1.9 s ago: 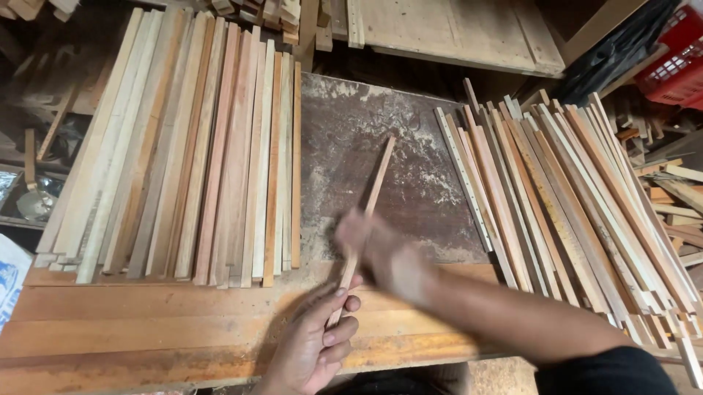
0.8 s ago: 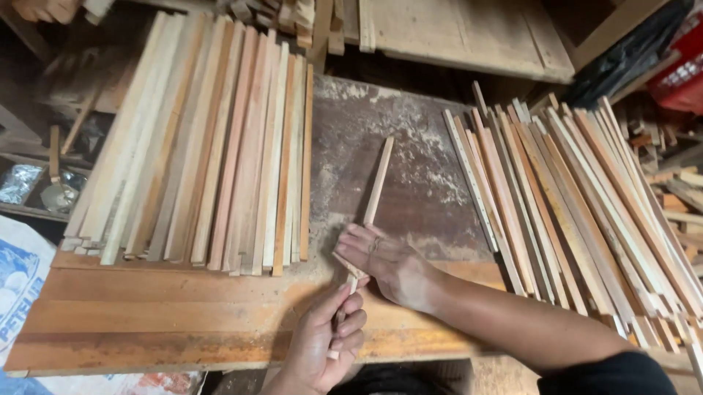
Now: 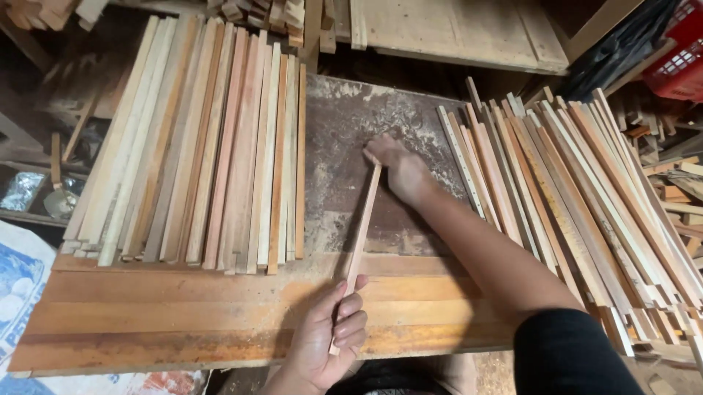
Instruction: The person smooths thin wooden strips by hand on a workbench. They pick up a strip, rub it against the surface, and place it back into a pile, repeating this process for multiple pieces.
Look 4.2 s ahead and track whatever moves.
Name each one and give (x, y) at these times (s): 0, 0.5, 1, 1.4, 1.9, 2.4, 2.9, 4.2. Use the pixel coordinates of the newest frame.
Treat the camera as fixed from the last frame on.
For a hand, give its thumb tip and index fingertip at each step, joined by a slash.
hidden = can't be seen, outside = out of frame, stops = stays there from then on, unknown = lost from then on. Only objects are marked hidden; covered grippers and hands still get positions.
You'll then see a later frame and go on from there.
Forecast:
pale pinkish wooden strip: (360, 241) (358, 244) (353, 238) (337, 201) (258, 143) (260, 159) stops
small sanding block: (377, 155) (377, 160) (363, 174) (367, 101) (257, 97) (352, 102) (541, 130) (380, 186)
left hand: (344, 286)/(364, 279) (340, 285)/(366, 283) (332, 284)/(350, 291) (317, 305)/(320, 277) (248, 208)/(242, 201) (356, 196)/(352, 197) (496, 237)/(491, 241) (376, 284)/(389, 278)
right hand: (388, 162)/(373, 160) (392, 161)/(376, 169) (362, 180)/(361, 198) (373, 108)/(361, 85) (279, 113)/(246, 90) (363, 113)/(339, 89) (542, 141)/(533, 115) (390, 183)/(379, 182)

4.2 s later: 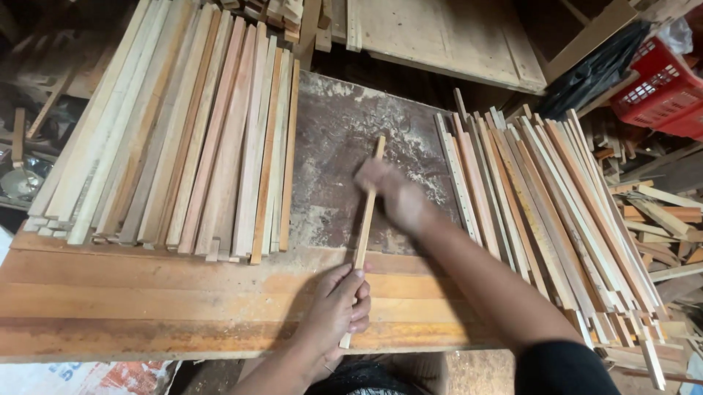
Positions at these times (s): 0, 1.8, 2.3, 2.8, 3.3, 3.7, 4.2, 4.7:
yellowish wooden strip: (364, 236) (358, 234) (355, 234) (353, 237) (352, 239) (356, 242) stops
small sanding block: (370, 177) (388, 156) (389, 158) (388, 160) (392, 161) (392, 170) (391, 178) (379, 182)
left hand: (361, 273)/(374, 268) (340, 279)/(338, 270) (333, 276)/(335, 268) (333, 275)/(333, 270) (333, 283)/(330, 287) (341, 290)/(337, 283) (341, 284)/(330, 266) (341, 285)/(333, 269)
right hand: (380, 175)/(370, 173) (409, 170)/(382, 157) (414, 180)/(383, 157) (408, 177)/(381, 159) (413, 185)/(384, 163) (411, 182)/(387, 178) (414, 173)/(380, 175) (405, 179)/(366, 181)

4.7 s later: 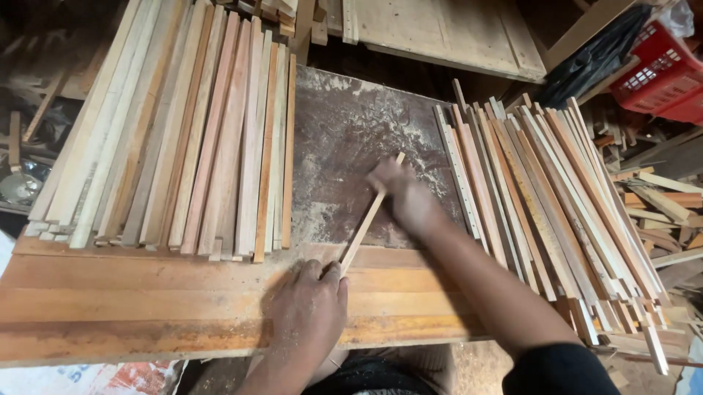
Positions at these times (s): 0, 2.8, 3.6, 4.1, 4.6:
small sanding block: (379, 180) (340, 240) (387, 169) (398, 170) (392, 173)
left hand: (344, 284)/(335, 269) (335, 300)/(335, 277) (321, 296)/(321, 282) (318, 298)/(328, 280) (334, 294)/(332, 317)
right hand: (405, 177)/(365, 180) (362, 250)/(334, 247) (417, 188)/(385, 158) (433, 197)/(397, 160) (422, 196)/(386, 160)

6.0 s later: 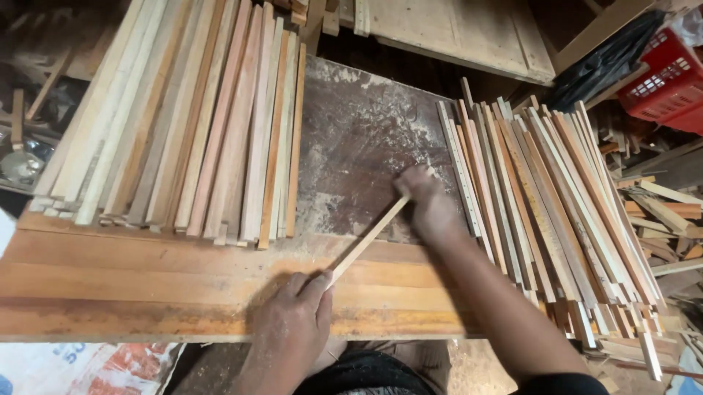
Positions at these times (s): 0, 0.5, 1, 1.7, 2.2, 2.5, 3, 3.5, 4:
yellowish wooden strip: (358, 248) (265, 103) (253, 123) (264, 133) stops
light tan wooden strip: hidden hidden hidden hidden hidden hidden hidden (488, 218) (408, 203)
small sanding block: (406, 185) (308, 42) (273, 74) hidden hidden hidden hidden hidden (460, 169)
left hand: (329, 293)/(330, 274) (217, 207)/(233, 205) (272, 187)/(248, 154) (505, 224)/(484, 189) (512, 218)/(488, 201) (532, 234)/(510, 231) (541, 246)/(517, 235) (505, 220)/(483, 233) (418, 217)/(421, 229)
right hand: (423, 188)/(398, 193) (328, 75)/(305, 28) (284, 80)/(260, 54) (586, 155)/(588, 138) (561, 182)/(575, 181) (560, 187)/(561, 188) (546, 170)/(544, 181) (527, 182)/(517, 183) (464, 182)/(448, 164)

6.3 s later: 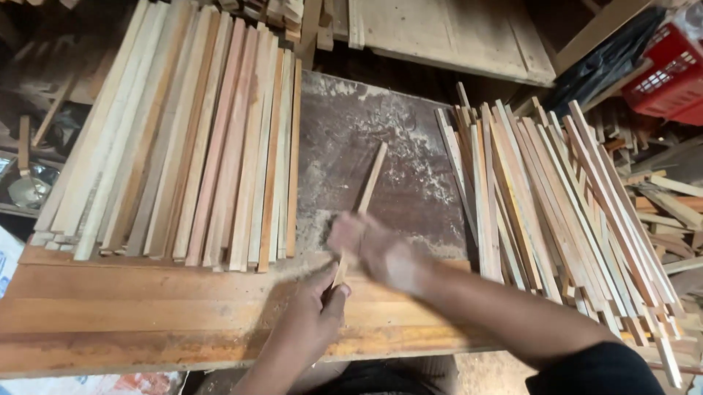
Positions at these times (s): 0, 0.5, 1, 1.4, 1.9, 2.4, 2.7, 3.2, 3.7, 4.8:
light tan wooden strip: (349, 247) (353, 243) (352, 249) (354, 256) (344, 257) (346, 256) (352, 255) (345, 247) (349, 249) (378, 210)
small sanding block: (344, 236) (343, 253) (338, 259) (361, 218) (358, 216) (356, 219) (391, 173) (358, 206) (366, 193) (401, 214)
left hand: (349, 293)/(338, 264) (346, 291)/(341, 269) (338, 297)/(339, 277) (339, 298)/(341, 278) (331, 299)/(328, 280) (326, 299)/(327, 312) (341, 304)/(336, 294) (332, 295)/(324, 290) (334, 291)/(327, 279) (373, 274)/(367, 267)
right hand: (368, 217)/(340, 230) (357, 253)/(341, 237) (354, 253)/(339, 244) (376, 227)/(361, 222) (369, 218)/(355, 230) (370, 231)/(343, 220) (407, 184)/(385, 186) (374, 230)/(352, 229) (380, 198)/(367, 212) (394, 198)/(382, 200)

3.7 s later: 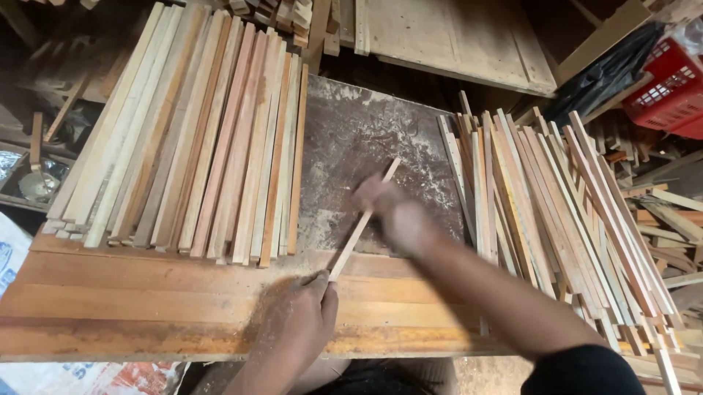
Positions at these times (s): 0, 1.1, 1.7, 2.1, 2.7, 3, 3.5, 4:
light tan wooden strip: (349, 248) (378, 210) (375, 170) (341, 269) (344, 262) (346, 256) (354, 252) (352, 252)
small sanding block: (367, 194) (400, 214) (408, 198) (357, 247) (339, 266) (387, 169) (384, 180) (394, 161)
left hand: (333, 288)/(326, 277) (372, 273)/(366, 266) (343, 246)/(374, 248) (329, 285)/(343, 282) (334, 294)/(339, 304) (333, 287)/(347, 294) (338, 292)/(341, 297) (332, 293)/(341, 271)
right hand: (381, 199)/(367, 213) (393, 199)/(382, 201) (388, 198)/(390, 189) (363, 239)/(347, 256) (349, 268)/(337, 254) (399, 187)/(374, 180) (390, 201)/(382, 183) (413, 177)/(385, 153)

